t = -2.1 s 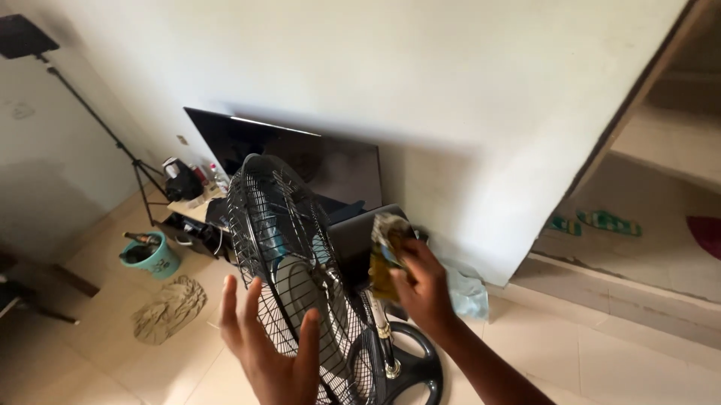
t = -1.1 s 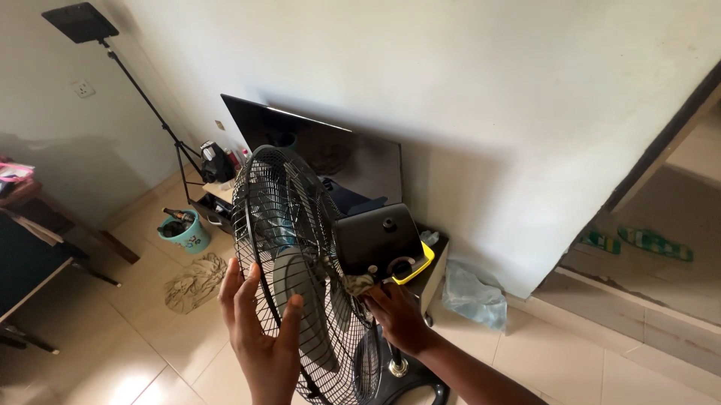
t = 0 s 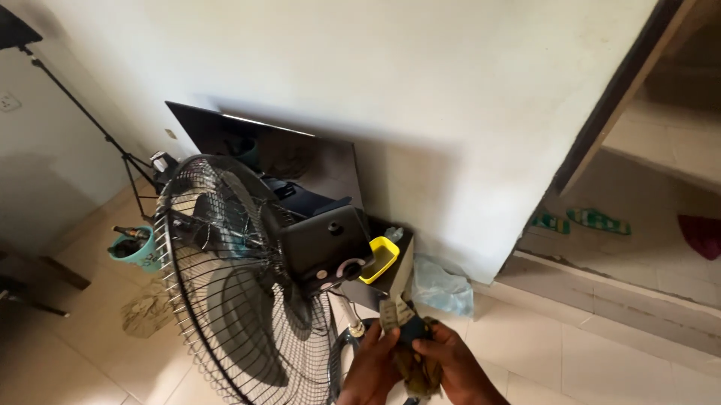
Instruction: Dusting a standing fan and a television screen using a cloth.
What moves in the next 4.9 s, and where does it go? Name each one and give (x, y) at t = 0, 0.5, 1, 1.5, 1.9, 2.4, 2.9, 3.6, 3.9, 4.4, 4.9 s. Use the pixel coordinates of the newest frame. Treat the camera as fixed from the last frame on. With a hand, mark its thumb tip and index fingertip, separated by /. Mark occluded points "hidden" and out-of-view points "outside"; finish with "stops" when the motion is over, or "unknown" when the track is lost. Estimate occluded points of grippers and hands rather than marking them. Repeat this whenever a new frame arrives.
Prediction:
blue and yellow patterned cloth: (410, 343) (419, 350) (415, 355) (410, 358) (429, 337) (456, 296) (379, 213) (301, 274) (298, 276) (302, 271) (299, 267)
left hand: (394, 333)/(399, 323) (404, 336)/(400, 318) (383, 334)/(390, 328) (375, 338)/(379, 337) (387, 322)/(383, 318) (397, 308)/(395, 312) (368, 325)/(373, 323) (335, 331)/(342, 327) (331, 334)/(337, 328) (325, 326)/(325, 324) (285, 305)/(290, 306)
right hand: (418, 343)/(411, 327) (433, 344)/(428, 335) (439, 339)/(428, 331) (429, 344)/(415, 339) (449, 317)/(429, 318) (476, 276)/(462, 281) (389, 222)/(376, 210) (303, 268)/(287, 258) (298, 268)/(292, 257) (311, 252)/(280, 237) (305, 247)/(298, 243)

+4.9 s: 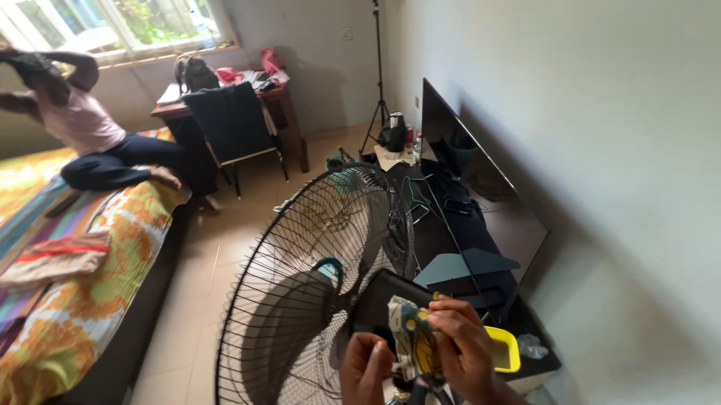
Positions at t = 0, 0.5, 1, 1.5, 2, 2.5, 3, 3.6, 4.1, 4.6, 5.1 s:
blue and yellow patterned cloth: (415, 337) (425, 334) (389, 303) (349, 297) (365, 278) (388, 286) (400, 319) (415, 362) (420, 400) outside outside
left hand: (381, 341)/(383, 346) (375, 340)/(378, 345) (382, 337)/(364, 320) (412, 341)/(363, 316) (410, 343)/(366, 318) (410, 341)/(364, 318) (411, 338)/(369, 314) (409, 336)/(367, 314) (409, 342)/(366, 318) outside/(368, 381) outside
right hand: (436, 325)/(432, 317) (446, 320)/(438, 307) (398, 285)/(387, 268) (359, 301)/(337, 282) (374, 278)/(355, 267) (396, 292)/(380, 298) (411, 315)/(399, 315) (420, 345)/(411, 350) (411, 371)/(401, 383) outside outside

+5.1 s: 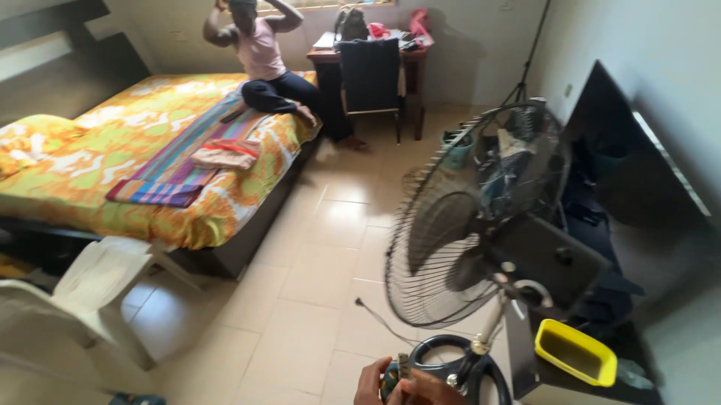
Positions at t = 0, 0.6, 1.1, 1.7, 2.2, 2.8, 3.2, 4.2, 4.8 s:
blue and yellow patterned cloth: (395, 379) (328, 403) (323, 339) (321, 310) (323, 290) (295, 260) (295, 258) (323, 212) (350, 190)
left hand: (402, 382)/(388, 360) (323, 397)/(317, 394) (326, 344)/(316, 329) (301, 300)/(307, 293) (297, 277)/(305, 277) (277, 242)/(283, 243) (278, 240)/(284, 241) (311, 211)/(315, 204) (339, 190)/(342, 181)
right hand: (411, 370)/(395, 371) outside (330, 341)/(335, 347) (337, 286)/(338, 287) (340, 281)/(336, 278) (307, 253)/(310, 252) (309, 248)/(316, 247) (331, 199)/(333, 196) (361, 181)/(364, 180)

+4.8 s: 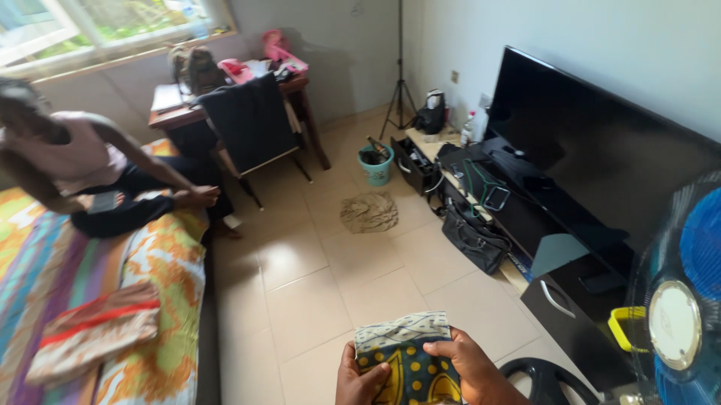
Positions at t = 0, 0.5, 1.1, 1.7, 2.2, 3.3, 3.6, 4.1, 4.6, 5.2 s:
blue and yellow patterned cloth: (407, 359) (370, 305) (357, 286) (375, 262) (398, 215) (435, 174) (438, 161) (465, 160) (513, 158) (549, 155)
left hand: (386, 363)/(374, 339) (347, 304)/(343, 284) (335, 283)/(335, 271) (350, 263)/(352, 254) (375, 213)/(377, 207) (416, 168)/(420, 164) (424, 154)/(427, 152) (446, 156)/(451, 153) (487, 155)/(492, 152) (523, 152)/(528, 143)
right hand: (427, 345)/(418, 333) (389, 296)/(384, 285) (372, 277)/(371, 266) (388, 249)/(386, 240) (417, 200)/(416, 195) (453, 163)/(455, 165) (455, 151)/(457, 152) (485, 149)/(487, 150) (542, 146)/(542, 146) (581, 150)/(581, 144)

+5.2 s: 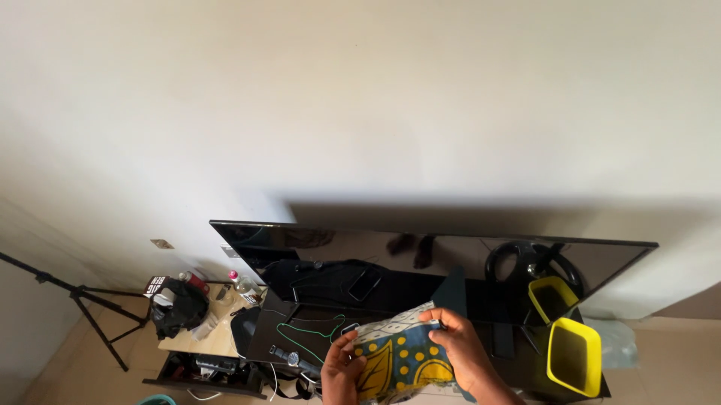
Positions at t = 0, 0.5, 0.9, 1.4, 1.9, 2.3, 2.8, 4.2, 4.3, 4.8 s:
blue and yellow patterned cloth: (401, 354) (376, 320) (359, 303) (368, 268) (365, 245) (357, 241) (350, 232) (380, 239) (391, 241) (416, 238)
left hand: (364, 360)/(352, 334) (343, 338)/(339, 298) (324, 315)/(324, 273) (336, 277)/(335, 242) (337, 255)/(335, 224) (330, 253)/(319, 229) (322, 274)/(307, 261) (330, 257)/(313, 231) (338, 253)/(312, 230) (320, 256)/(306, 221)
right hand: (431, 334)/(420, 320) (405, 319)/(399, 295) (390, 309)/(386, 275) (402, 279)/(395, 246) (395, 252)/(393, 227) (377, 239)/(370, 226) (348, 233)/(341, 227) (398, 243)/(388, 232) (409, 243)/(398, 232) (435, 239)/(424, 223)

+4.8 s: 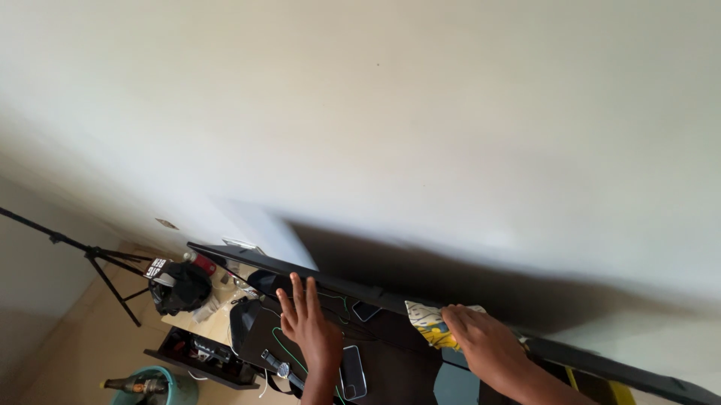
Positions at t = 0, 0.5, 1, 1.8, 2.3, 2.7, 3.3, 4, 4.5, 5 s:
blue and yellow patterned cloth: (437, 325) (398, 316) (378, 306) (456, 331) (477, 311) (461, 329) (366, 298) (324, 266) (356, 288) (413, 305)
left hand: (319, 320)/(309, 278) (321, 326)/(314, 280) (325, 322)/(312, 281) (324, 324)/(313, 280) (325, 322)/(313, 280) (323, 326)/(323, 281) (288, 345)/(290, 305) (278, 350)/(283, 314) (289, 354)/(296, 320) (301, 364)/(309, 336)
right hand: (461, 333)/(450, 309) (400, 320)/(408, 309) (381, 325)/(392, 306) (474, 344)/(457, 314) (498, 329)/(492, 317) (411, 328)/(416, 295) (332, 293)/(326, 273) (293, 265)/(285, 245) (327, 286)/(313, 264) (394, 302)/(378, 280)

